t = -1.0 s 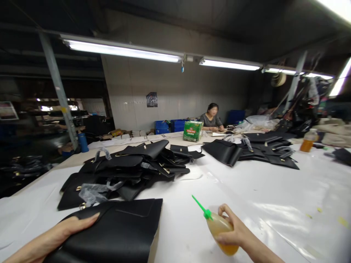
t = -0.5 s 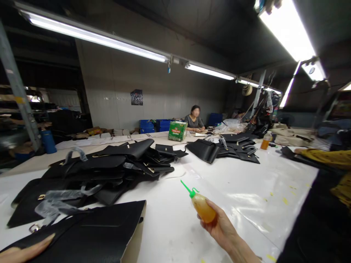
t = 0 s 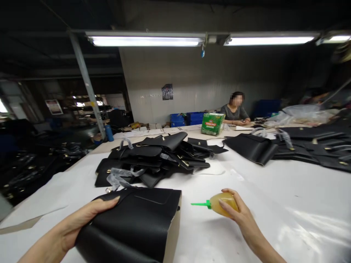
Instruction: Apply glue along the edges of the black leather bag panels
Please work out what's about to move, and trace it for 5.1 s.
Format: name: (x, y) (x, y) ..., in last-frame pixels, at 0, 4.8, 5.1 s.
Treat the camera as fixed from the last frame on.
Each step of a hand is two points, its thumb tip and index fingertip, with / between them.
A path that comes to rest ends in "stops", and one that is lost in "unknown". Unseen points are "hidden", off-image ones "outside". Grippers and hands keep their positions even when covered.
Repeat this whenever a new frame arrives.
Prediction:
glue bottle with green nozzle: (222, 204) (205, 207) (204, 206)
right hand: (226, 199)/(227, 193) (205, 202)/(206, 195) (204, 204)/(206, 196)

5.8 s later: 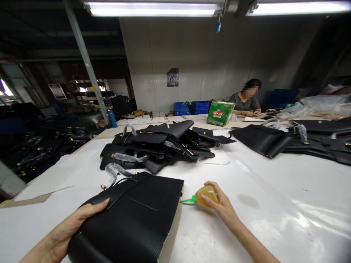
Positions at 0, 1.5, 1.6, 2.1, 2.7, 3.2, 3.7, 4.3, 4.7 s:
glue bottle with green nozzle: (205, 197) (200, 237) (202, 228) outside (198, 250) (201, 236) (202, 228) (201, 222) (199, 236)
black leather bag body: (132, 217) (124, 234) (123, 237) (122, 243) (122, 244) (123, 239) stops
left hand: (112, 189)/(119, 195) (101, 218)/(111, 220) (101, 219)/(111, 220) (99, 222)/(109, 225) (101, 222)/(110, 222) (100, 221)/(108, 220) (100, 218)/(109, 220) (100, 218)/(109, 218) (101, 217)/(109, 216)
right hand: (205, 196)/(205, 187) (199, 233)/(201, 217) (200, 231)/(203, 215) outside/(195, 241) (198, 250)/(198, 232) (200, 233)/(200, 217) (201, 221)/(203, 210) (200, 219)/(204, 209) (196, 235)/(201, 222)

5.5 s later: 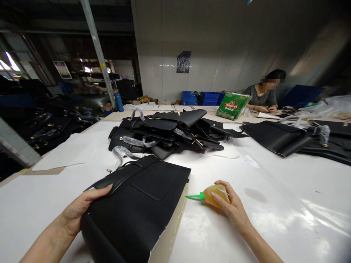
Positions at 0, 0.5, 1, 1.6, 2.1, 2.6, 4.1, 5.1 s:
glue bottle with green nozzle: (215, 196) (212, 198) (214, 191) (206, 199) (203, 211) (203, 213) (203, 209) (203, 240)
black leather bag body: (136, 207) (136, 206) (136, 208) (139, 198) (139, 199) (138, 200) (137, 201) (140, 202)
left hand: (115, 192)/(122, 193) (114, 187)/(121, 189) (115, 189)/(123, 189) (120, 198)/(126, 194) (120, 199)/(127, 196) (119, 198)/(126, 195) (118, 198)/(129, 198) (117, 200)/(126, 196)
right hand: (215, 193)/(216, 185) (212, 193)/(213, 186) (215, 186)/(217, 180) (206, 194)/(209, 188) (202, 205)/(203, 196) (202, 207)/(203, 196) (203, 206)/(205, 194) (202, 233)/(201, 215)

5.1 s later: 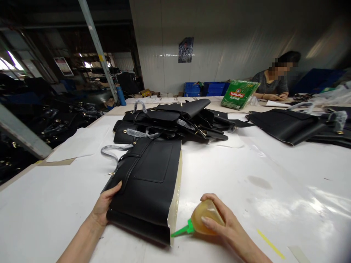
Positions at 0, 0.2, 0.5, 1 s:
glue bottle with green nozzle: (206, 219) (208, 204) (207, 212) (207, 219)
right hand: (205, 213)/(204, 198) (205, 202)/(207, 191) (205, 211)/(205, 197) (206, 215)/(205, 201)

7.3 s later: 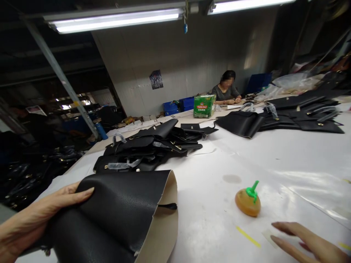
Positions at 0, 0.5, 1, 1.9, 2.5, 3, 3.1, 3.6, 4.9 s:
glue bottle with green nozzle: (248, 202) (243, 199) (234, 233) (193, 209) (183, 203) (181, 206) (181, 202) (181, 214) (183, 205)
black leather bag body: hidden (115, 226) (124, 226) (118, 225) (115, 224) (116, 223) stops

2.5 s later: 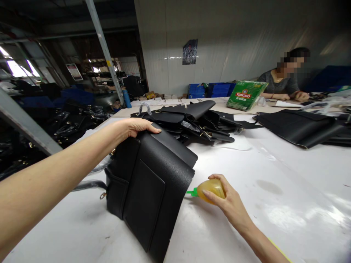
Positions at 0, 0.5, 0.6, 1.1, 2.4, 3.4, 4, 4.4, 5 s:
glue bottle with green nozzle: (210, 191) (206, 193) (206, 189) (205, 201) (208, 193) (207, 209) (209, 212) (208, 207) (210, 207)
right hand: (206, 188)/(210, 180) (203, 189)/(206, 183) (204, 188)/(207, 181) (202, 198)/(203, 186) (207, 192)/(208, 182) (208, 207)/(209, 195) (210, 210)/(211, 199) (209, 206)/(210, 195) (210, 206)/(212, 195)

